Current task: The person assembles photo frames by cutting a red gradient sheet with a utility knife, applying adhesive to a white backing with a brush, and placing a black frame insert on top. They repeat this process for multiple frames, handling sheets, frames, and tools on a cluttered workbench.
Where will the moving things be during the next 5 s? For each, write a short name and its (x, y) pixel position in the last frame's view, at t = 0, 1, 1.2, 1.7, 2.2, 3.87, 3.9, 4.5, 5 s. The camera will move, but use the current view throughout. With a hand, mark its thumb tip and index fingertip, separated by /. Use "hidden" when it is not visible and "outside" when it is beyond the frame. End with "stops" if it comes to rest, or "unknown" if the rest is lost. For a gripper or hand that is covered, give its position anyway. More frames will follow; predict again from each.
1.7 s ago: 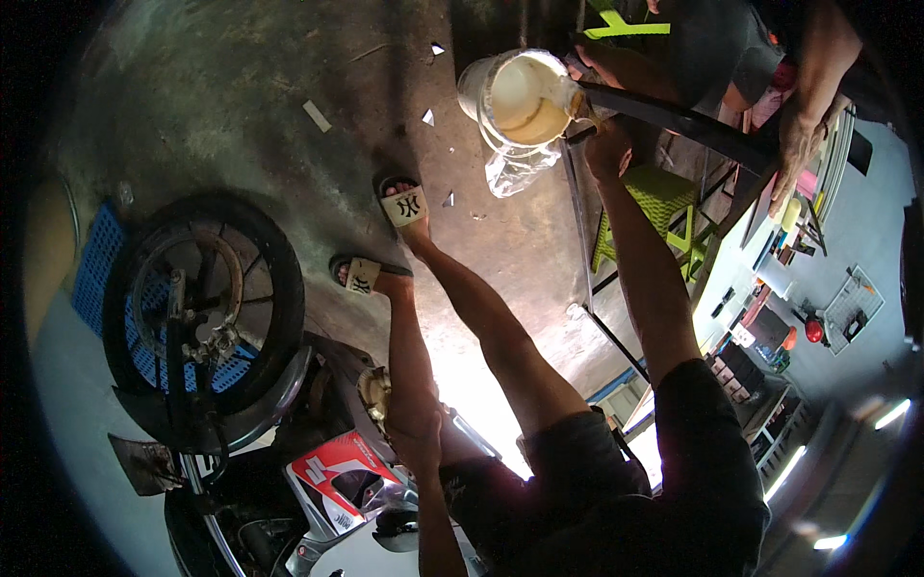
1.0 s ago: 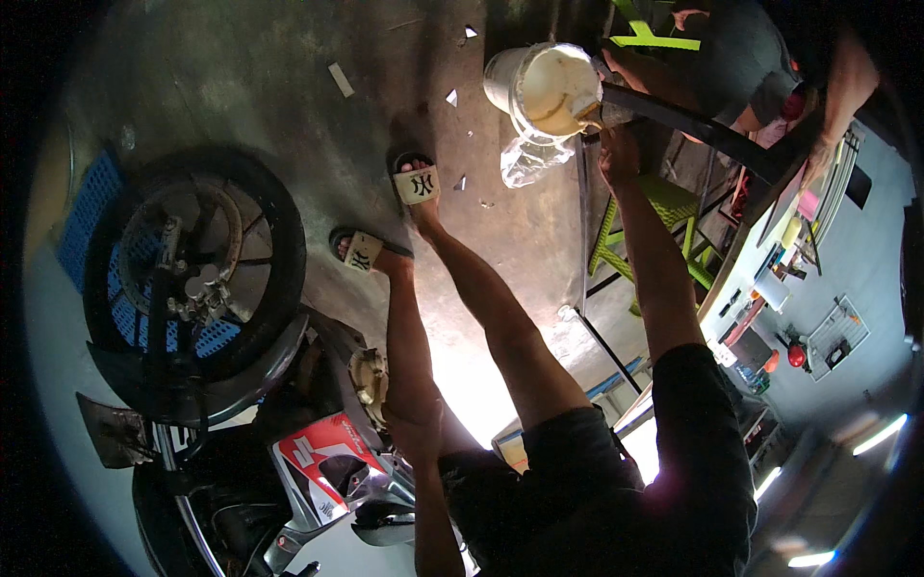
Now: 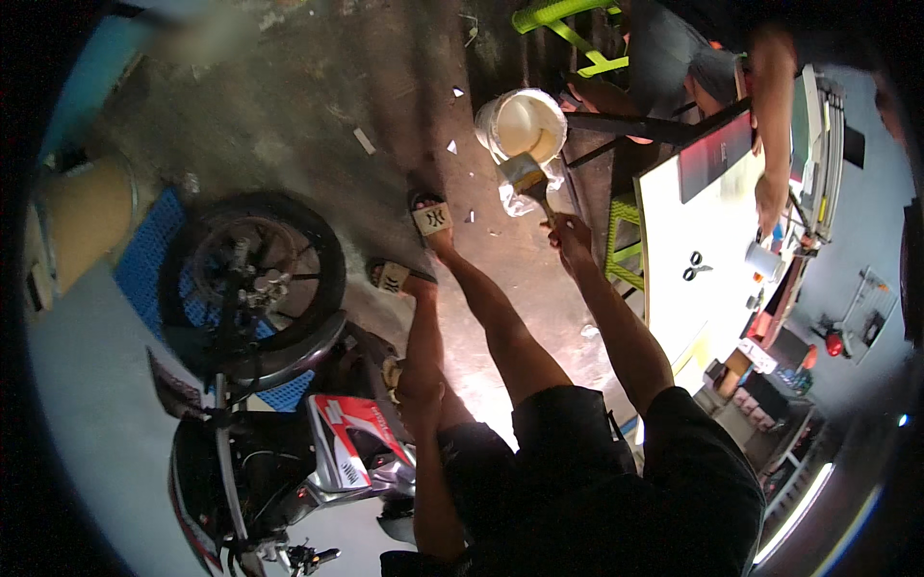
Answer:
wide paintbrush with orange-tipped handle: (536, 189) (685, 433) (686, 433) (695, 386) (698, 400) (694, 407) (693, 403) (688, 433) (683, 406)
left hand: (438, 387)/(399, 388) (565, 397)/(558, 384) (662, 398)/(671, 384) (674, 377)/(684, 361) unknown
right hand: (558, 221)/(557, 218) (693, 444)/(691, 436) (690, 442)/(688, 436) (700, 391)/(695, 389) (702, 400)/(696, 398) (691, 417)/(693, 414) (690, 413)/(693, 410) (685, 441)/(687, 439) (675, 413)/(682, 416)

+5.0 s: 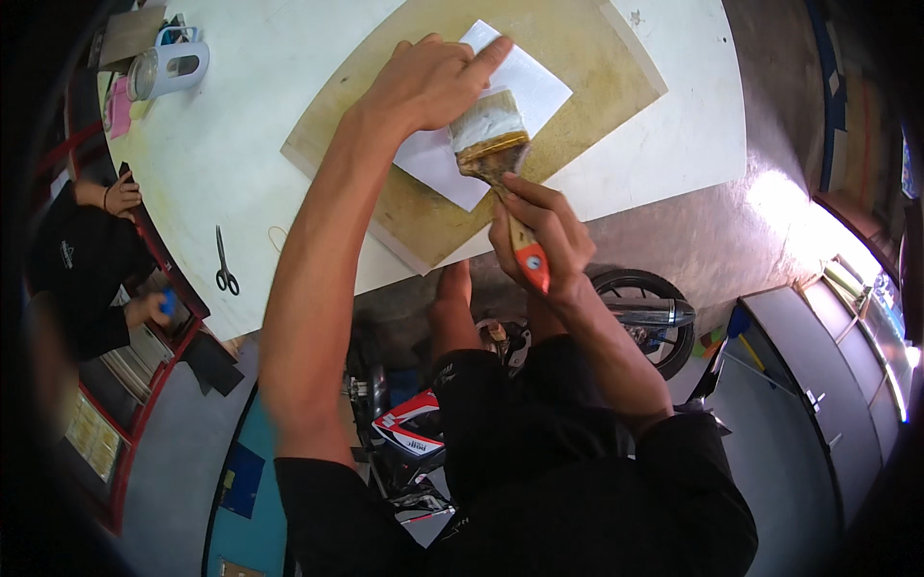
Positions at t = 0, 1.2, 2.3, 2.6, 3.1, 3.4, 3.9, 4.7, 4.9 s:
wide paintbrush with orange-tipped handle: (504, 176) (421, 260) (468, 276) (504, 348) (528, 117) (530, 37) (674, 42) (319, 377) (317, 332)
left hand: (489, 55)/(468, 89) (471, 93)/(480, 88) (471, 102)/(481, 95) (468, 114)/(479, 97) (493, 215)/(467, 185) (498, 208)/(467, 176) (494, 199)/(469, 173) (370, 353)/(365, 359) (386, 368)/(381, 371)
right hand: (506, 214)/(517, 205) (417, 277)/(419, 276) (470, 299)/(471, 297) (516, 356)/(529, 357) (537, 101)/(549, 98) (526, 23)/(550, 16) (689, 37)/(694, 42) (317, 377)/(320, 369) (308, 325)/(314, 319)

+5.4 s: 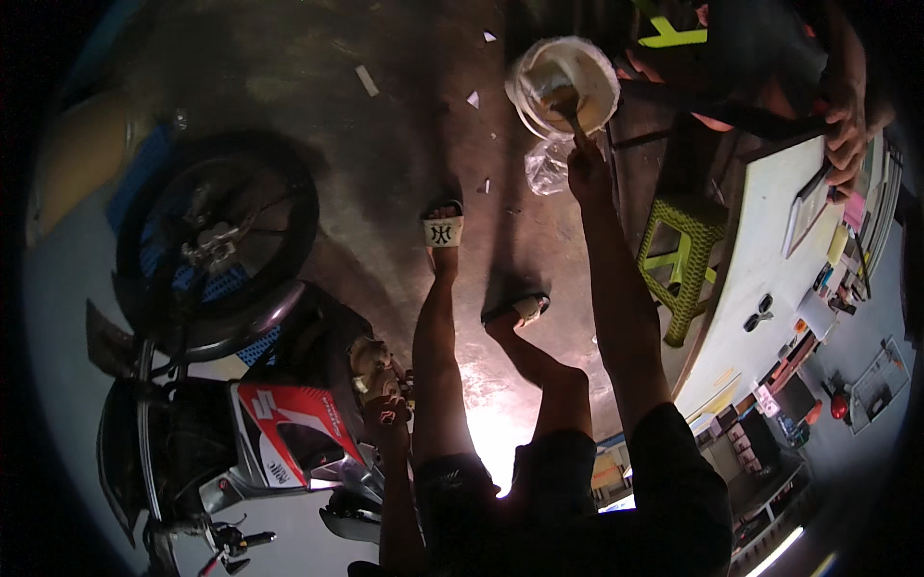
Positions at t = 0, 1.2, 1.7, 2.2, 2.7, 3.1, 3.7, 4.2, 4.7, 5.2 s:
wide paintbrush with orange-tipped handle: (572, 115) (604, 106) (598, 112) hidden hidden hidden hidden hidden hidden hidden
black foam frame insert: (770, 367) (770, 367) (770, 367) (770, 367) (770, 367) (770, 367) (770, 367) (770, 367) (772, 369) (763, 474)
left hand: (402, 406)/(393, 404) (386, 391)/(377, 391) (384, 389)/(379, 390) (449, 371)/(429, 366) (682, 355)/(653, 327) (662, 416)/(665, 403) (658, 437)/(668, 426) (636, 456)/(638, 449) (583, 500)/(573, 500) (678, 484)/(673, 479)
right hand: (588, 144)/(578, 136) (605, 124)/(596, 125) (597, 133)/(589, 143) (567, 369)/(600, 354) (574, 478)/(588, 466) (518, 500)/(511, 494) (600, 492)/(594, 489) (693, 421)/(689, 418) (765, 382)/(765, 373) (757, 467)/(754, 482)

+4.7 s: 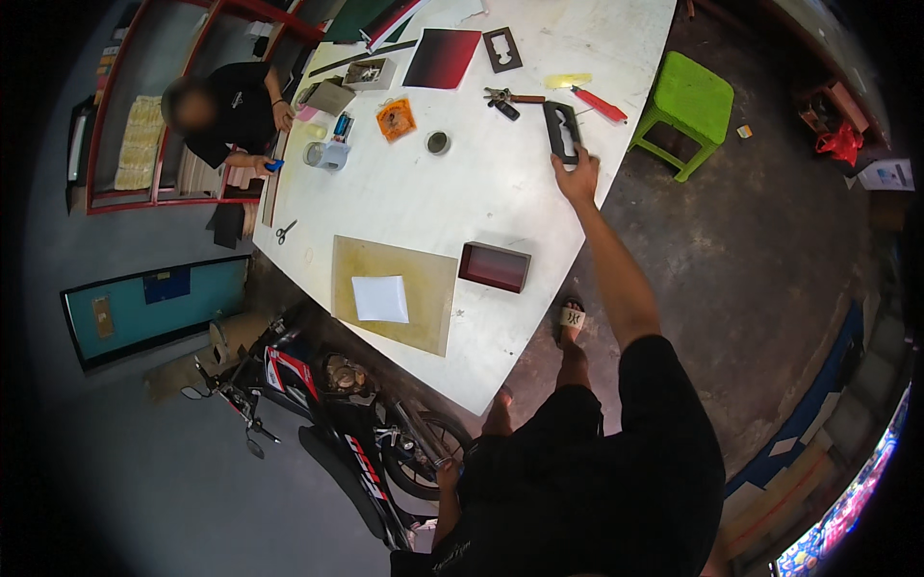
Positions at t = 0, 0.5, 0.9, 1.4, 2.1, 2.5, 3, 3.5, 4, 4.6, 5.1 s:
black foam frame insert: (563, 133) (471, 272) (435, 371) (371, 393) (375, 316) (385, 296) stops
left hand: (464, 452)/(457, 453) (433, 377)/(425, 370) (394, 378)/(399, 366) (354, 392)/(361, 387) (362, 378)/(362, 369) (365, 416)/(370, 419) (344, 370)/(342, 364) (387, 327)/(380, 297) (389, 339)/(387, 299) (362, 357)/(346, 333) (354, 373)/(335, 359)
right hand: (560, 157)/(574, 146) (544, 275)/(497, 311) (473, 356)/(452, 384) (375, 415)/(379, 396) (386, 334)/(372, 308) (395, 312)/(380, 287) (400, 312)/(393, 287) (397, 308)/(395, 287) (404, 311)/(395, 289) (371, 291)/(377, 269) (369, 291)/(378, 267)

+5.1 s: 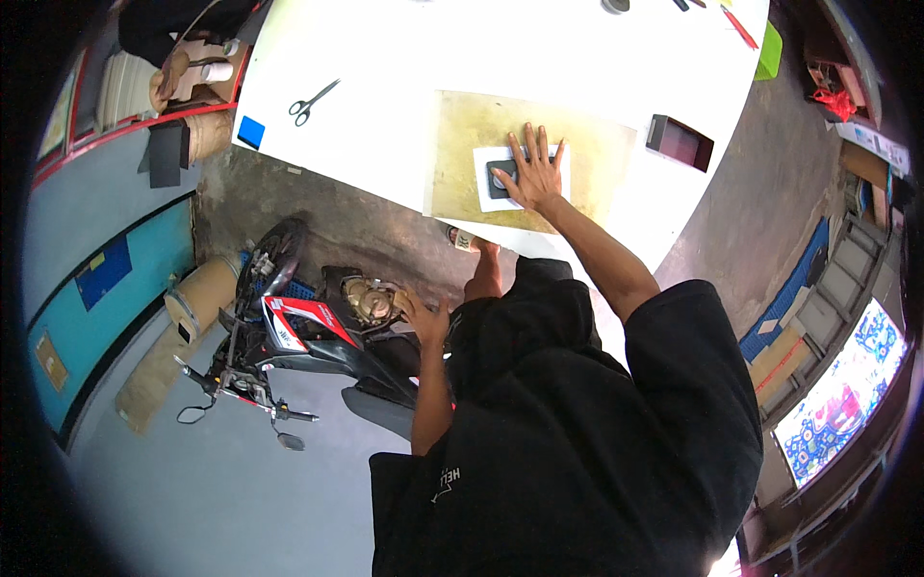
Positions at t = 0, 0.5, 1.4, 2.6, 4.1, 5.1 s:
black foam frame insert: (517, 179) (517, 179) (516, 180) (533, 190) stops
left hand: (447, 298)/(407, 285) (449, 314)/(411, 306) (452, 302)/(416, 293) (423, 309)/(418, 310) (555, 313)/(549, 308) (640, 313)/(633, 315)

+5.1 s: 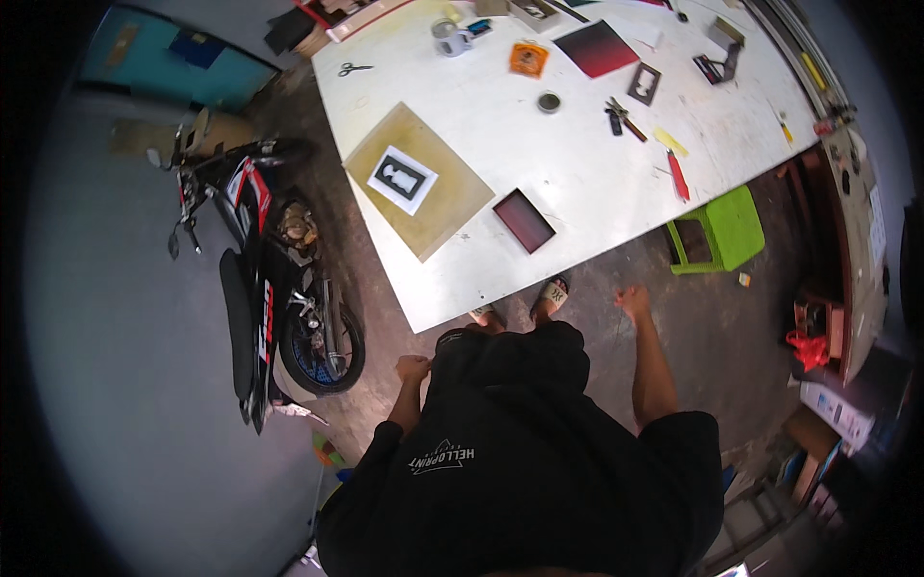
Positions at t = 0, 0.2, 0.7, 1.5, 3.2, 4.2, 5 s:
black foam frame insert: hidden hidden hidden hidden (571, 284) (448, 205) (448, 206)
left hand: (429, 359)/(424, 359) (442, 344)/(442, 343) (438, 333)/(434, 333) (480, 327)/(482, 330) (572, 308)/(568, 307) (368, 415)/(375, 421) (371, 355)/(369, 356)
right hand: (620, 287)/(622, 295) (617, 327)/(616, 326) (603, 350)/(604, 359) (639, 396)/(632, 402) (590, 415)/(588, 415) (451, 212)/(464, 208) (451, 213)/(463, 212)

